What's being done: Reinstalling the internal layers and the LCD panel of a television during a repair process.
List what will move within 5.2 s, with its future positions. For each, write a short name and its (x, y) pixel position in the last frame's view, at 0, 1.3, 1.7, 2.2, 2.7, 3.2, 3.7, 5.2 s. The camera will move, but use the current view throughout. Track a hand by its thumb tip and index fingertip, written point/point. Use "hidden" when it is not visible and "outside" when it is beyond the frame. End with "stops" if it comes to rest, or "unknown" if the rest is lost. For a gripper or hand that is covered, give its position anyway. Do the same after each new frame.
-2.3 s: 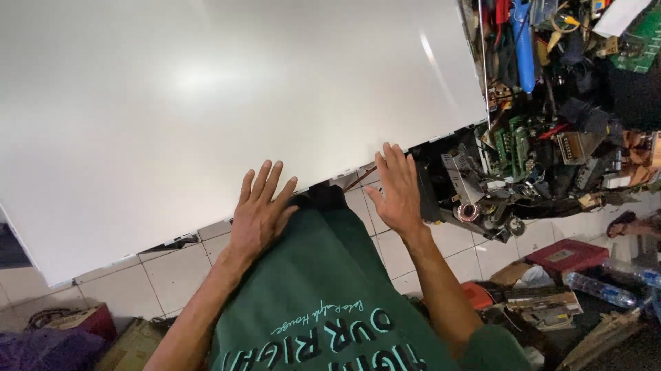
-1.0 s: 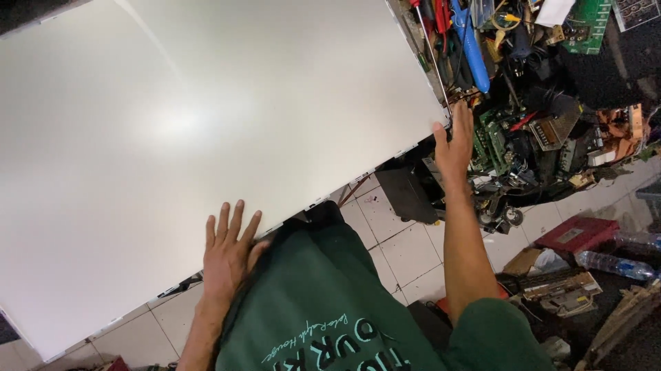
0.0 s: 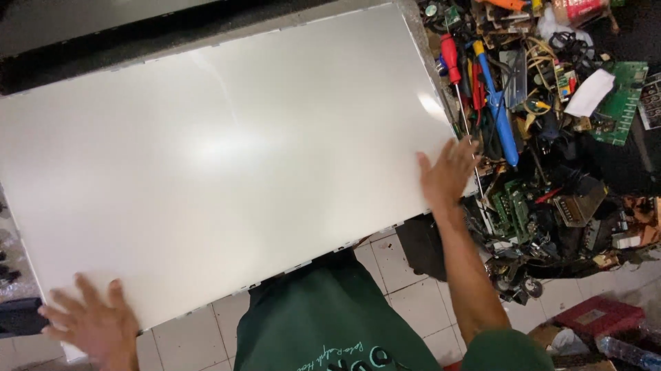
left hand: (118, 280)/(80, 274) (106, 282)/(63, 283) (105, 281)/(62, 281) (99, 304)/(67, 291) outside/(8, 336) (59, 322)/(71, 341) (51, 341)/(65, 351) (98, 317)/(108, 317)
right hand: (403, 156)/(433, 133) (328, 57)/(333, 29) (180, 118)/(197, 78) (82, 132)/(78, 83) (160, 364)/(142, 345) (404, 235)/(408, 219) (403, 232)/(408, 217) (453, 242)/(454, 229)

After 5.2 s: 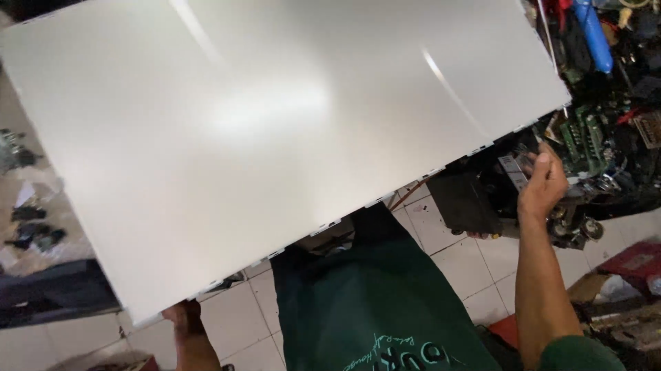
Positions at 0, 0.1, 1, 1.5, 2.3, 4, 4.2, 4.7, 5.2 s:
thin black plastic TV bezel frame: hidden hidden hidden hidden (183, 313) (263, 323) (241, 349) hidden (409, 248)
right hand: (545, 157)/(541, 146) (544, 159)/(540, 147) (519, 156)/(516, 145) (517, 183)/(511, 174) (366, 273)/(347, 259) unknown

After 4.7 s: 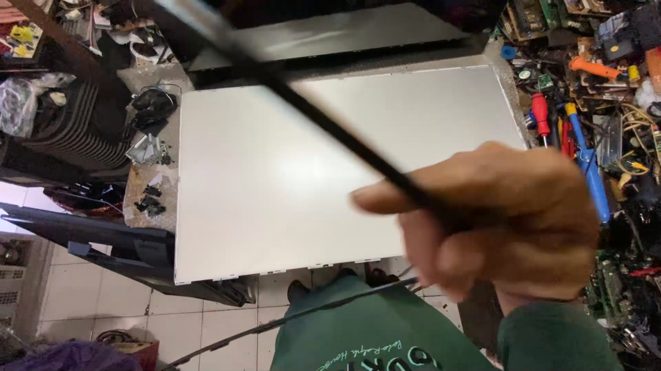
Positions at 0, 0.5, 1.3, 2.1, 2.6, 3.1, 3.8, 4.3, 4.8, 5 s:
thin black plastic TV bezel frame: (299, 316) (357, 289) (353, 259) (354, 264) stops
right hand: (444, 264)/(381, 188) outside/(630, 129) (558, 203)/(542, 191) (542, 200)/(544, 196) (545, 191)/(547, 187) (549, 195)/(552, 192) (542, 196)/(548, 195) (559, 208)/(556, 207) (560, 229)/(559, 228) (560, 230)/(561, 229)

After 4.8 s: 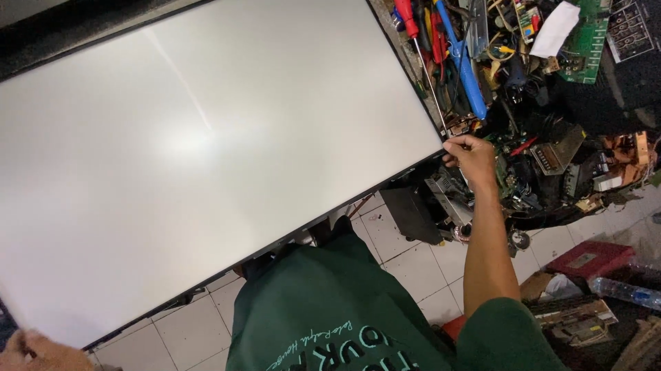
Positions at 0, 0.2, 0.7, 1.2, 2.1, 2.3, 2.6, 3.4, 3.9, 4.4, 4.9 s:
thin black plastic TV bezel frame: (263, 250) (265, 250) (270, 243) (275, 241) (273, 242) stops
right hand: (447, 144)/(447, 142) (448, 145)/(449, 143) (448, 144)/(448, 142) (447, 147)/(449, 145) (445, 140)/(442, 147) (444, 133)/(440, 141) (438, 132)/(436, 139) (437, 130)/(435, 138) (438, 127)/(435, 137) (428, 109)/(426, 114) (424, 100)/(424, 107)

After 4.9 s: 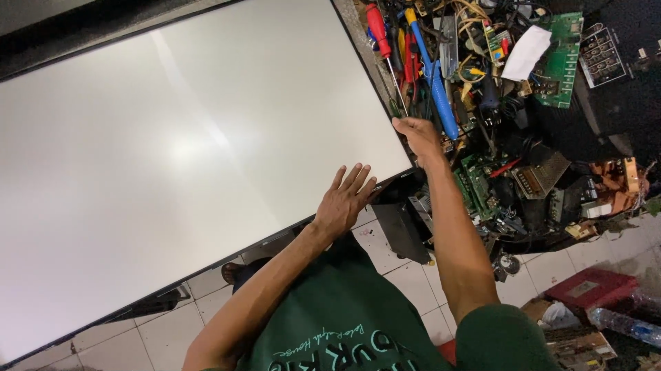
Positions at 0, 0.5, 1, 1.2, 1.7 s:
right hand: (393, 120)/(394, 127) (386, 109)/(386, 115) (393, 121)/(393, 127) (400, 133)/(402, 143) (408, 156)/(408, 158)

